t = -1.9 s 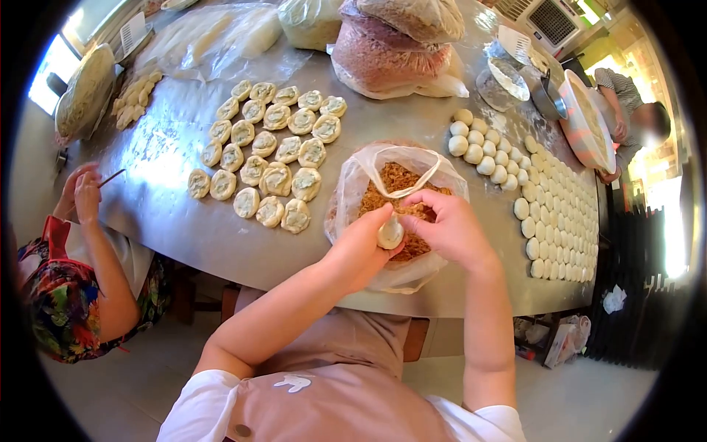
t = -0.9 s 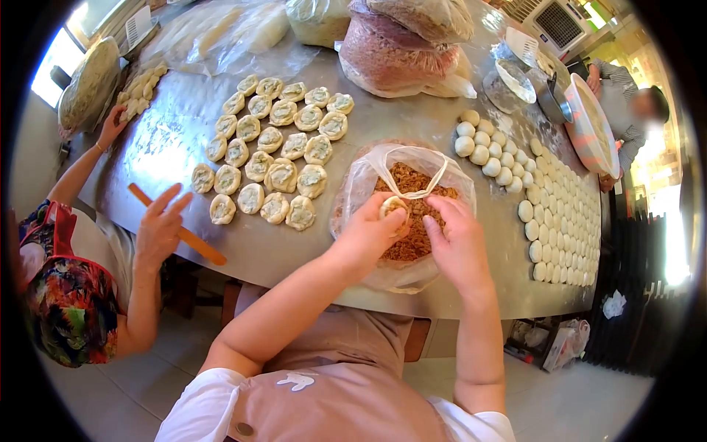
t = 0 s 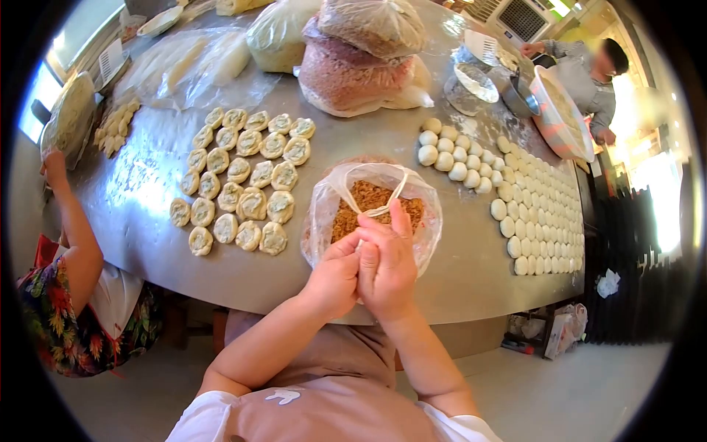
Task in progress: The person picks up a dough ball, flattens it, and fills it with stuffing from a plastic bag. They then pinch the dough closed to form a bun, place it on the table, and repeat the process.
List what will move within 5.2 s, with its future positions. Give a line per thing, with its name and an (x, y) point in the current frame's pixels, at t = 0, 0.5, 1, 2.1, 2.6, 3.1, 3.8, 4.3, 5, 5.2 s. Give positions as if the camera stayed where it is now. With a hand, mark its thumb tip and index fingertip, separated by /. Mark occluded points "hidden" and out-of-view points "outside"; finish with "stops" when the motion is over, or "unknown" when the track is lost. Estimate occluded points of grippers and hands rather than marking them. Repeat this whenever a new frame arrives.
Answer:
filled dough bun: (361, 252) (371, 254) (366, 239) (347, 266) (340, 260) (360, 264) (502, 203) (494, 191) stops
left hand: (372, 246)/(384, 230) (367, 241)/(383, 225) (339, 217)/(360, 187) (338, 229)/(368, 248) (340, 235)/(370, 230) (346, 224)/(381, 229) (350, 246)/(357, 229) (333, 240)/(342, 231) (205, 250)/(209, 239) (207, 252)/(186, 242)
right hand: (366, 241)/(364, 232) (408, 234)/(383, 197) (372, 234)/(371, 210) (371, 261)/(347, 235) (370, 257)/(344, 238) (376, 256)/(351, 245) (509, 192)/(502, 204) (498, 181)/(496, 200) (494, 209)/(494, 208) (425, 239)/(425, 233)

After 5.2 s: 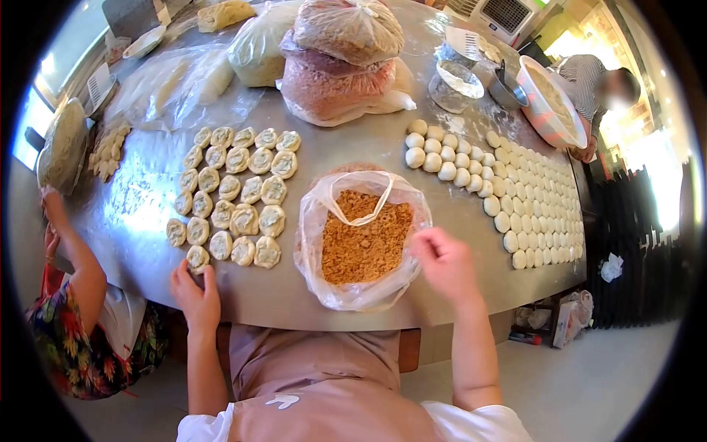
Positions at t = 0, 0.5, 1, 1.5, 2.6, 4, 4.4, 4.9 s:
filled dough bun: (198, 259) (206, 263) (327, 280) (357, 252) (359, 258) (348, 253) (344, 260) (338, 269)
left hand: (204, 269)/(184, 261) (212, 259)/(199, 255) (328, 264)/(342, 258) (342, 231)/(366, 227) (361, 248)/(372, 240) (349, 273)/(363, 221) (342, 252)/(376, 230) (310, 217)/(342, 246)
right hand: (414, 243)/(413, 238) (341, 256)/(352, 227) (358, 264)/(360, 255) (352, 251)/(352, 230) (342, 284)/(360, 233) (371, 240)/(350, 237) (363, 249)/(374, 204) (365, 274)/(388, 210)

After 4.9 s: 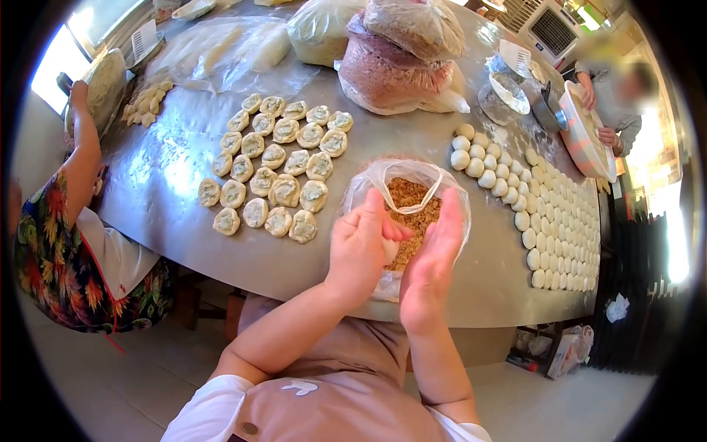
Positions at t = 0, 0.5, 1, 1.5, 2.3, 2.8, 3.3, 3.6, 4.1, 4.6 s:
filled dough bun: (388, 250) (389, 251) (393, 249) (429, 257) (515, 211) stops
filled dough bun: (226, 221) (226, 221) (226, 221) (226, 221) (226, 221) (226, 221) (226, 221) (226, 221) (233, 223) (340, 255)
left hand: (368, 194)/(395, 227) (385, 223)/(412, 230) (371, 208)/(408, 228) (400, 233)/(409, 197) (353, 243)/(353, 216) (325, 247)/(335, 230) (252, 252)/(256, 236) (246, 253)/(234, 241) (240, 229)/(222, 221) (341, 246)/(354, 238)
right hand: (422, 256)/(446, 200) (419, 257)/(393, 230) (415, 243)/(386, 229) (460, 243)/(428, 244) (509, 213)/(521, 210) (509, 216)/(522, 209) (502, 235)/(515, 229) (450, 246)/(452, 237) (365, 241)/(376, 210) (391, 261)/(390, 243)

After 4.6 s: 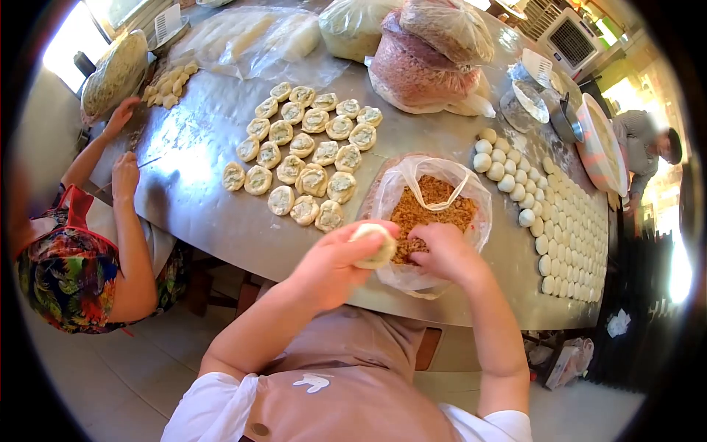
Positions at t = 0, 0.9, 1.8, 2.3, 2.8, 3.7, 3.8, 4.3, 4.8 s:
filled dough bun: (372, 245) (419, 222) (417, 218) (411, 218) (415, 221) (434, 246) (432, 234) (445, 241) (440, 235)
left hand: (375, 236)/(387, 228) (418, 207)/(431, 204) (423, 204)/(428, 203) (414, 205)/(422, 199) (415, 208)/(422, 201) (444, 232)/(457, 215) (443, 236)/(453, 218) (445, 232)/(456, 216) (434, 211)/(441, 177)
right hand: (414, 256)/(415, 238) (435, 223)/(431, 206) (435, 228)/(437, 217) (432, 234)/(437, 229) (433, 236)/(440, 228) (452, 232)/(442, 219) (444, 230)/(441, 219) (483, 228)/(457, 196) (458, 221)/(450, 211)

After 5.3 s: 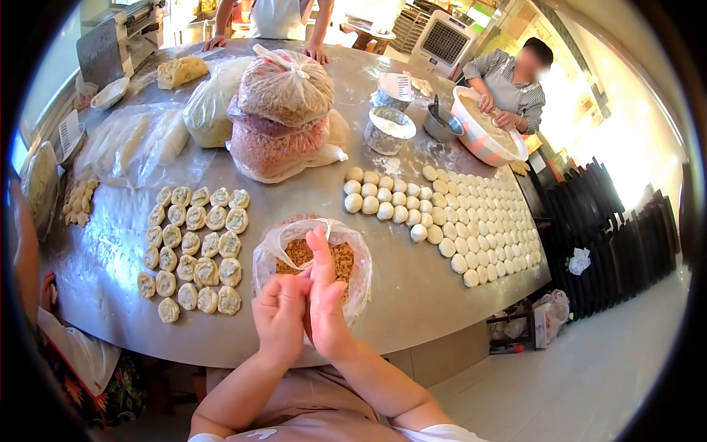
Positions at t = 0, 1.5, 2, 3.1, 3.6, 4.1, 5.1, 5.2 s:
filled dough bun: (306, 304) (291, 307) (333, 297) (403, 227) stops
filled dough bun: (168, 311) (168, 311) (168, 311) (168, 311) (168, 311) (176, 316) (304, 285) (304, 284)
left hand: (284, 277)/(307, 293) (264, 282)/(299, 285) (293, 290)/(314, 274) (242, 318)/(246, 310) (162, 318)/(147, 312) (171, 311)/(171, 308) (289, 270)/(307, 264) (292, 269)/(308, 264)
right hand: (336, 284)/(308, 237) (290, 300)/(279, 290) (338, 288)/(328, 282) (403, 239)/(410, 223) (315, 307)/(317, 297) (300, 309)/(301, 286) (306, 284)/(301, 267) (309, 283)/(302, 267)

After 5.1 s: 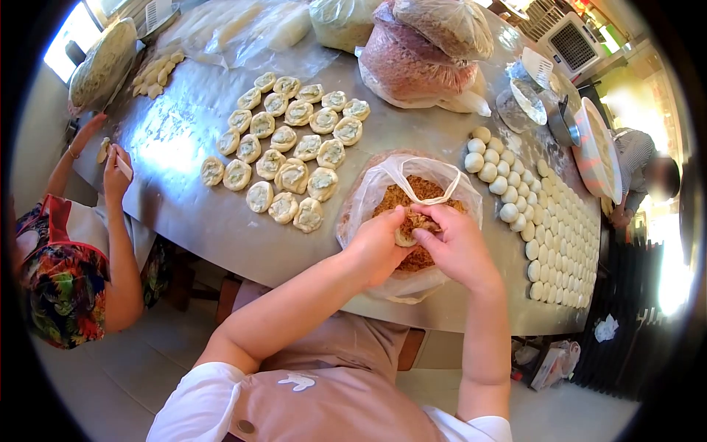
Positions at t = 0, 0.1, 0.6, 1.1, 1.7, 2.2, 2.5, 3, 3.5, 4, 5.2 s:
filled dough bun: (407, 230) (408, 230) (404, 227) (401, 224) (413, 239) (408, 241) (434, 240) (427, 252) (418, 243) (407, 232) (402, 285)
left hand: (398, 208)/(416, 208) (401, 208)/(417, 208) (404, 207)/(415, 205) (408, 213)/(413, 210) (423, 241)/(430, 231) (420, 240)/(432, 226) (424, 240)/(442, 219) (392, 229)/(418, 177) (440, 223)/(449, 225) (381, 193)/(400, 162) (405, 291)/(395, 283)
right hand: (415, 232)/(415, 210) (418, 232)/(416, 211) (429, 226)/(425, 211) (430, 225)/(434, 211) (397, 259)/(417, 221) (421, 233)/(419, 224) (477, 226)/(452, 200) (451, 227)/(429, 233) (506, 261)/(470, 181) (428, 240)/(407, 222) (415, 274)/(423, 271)

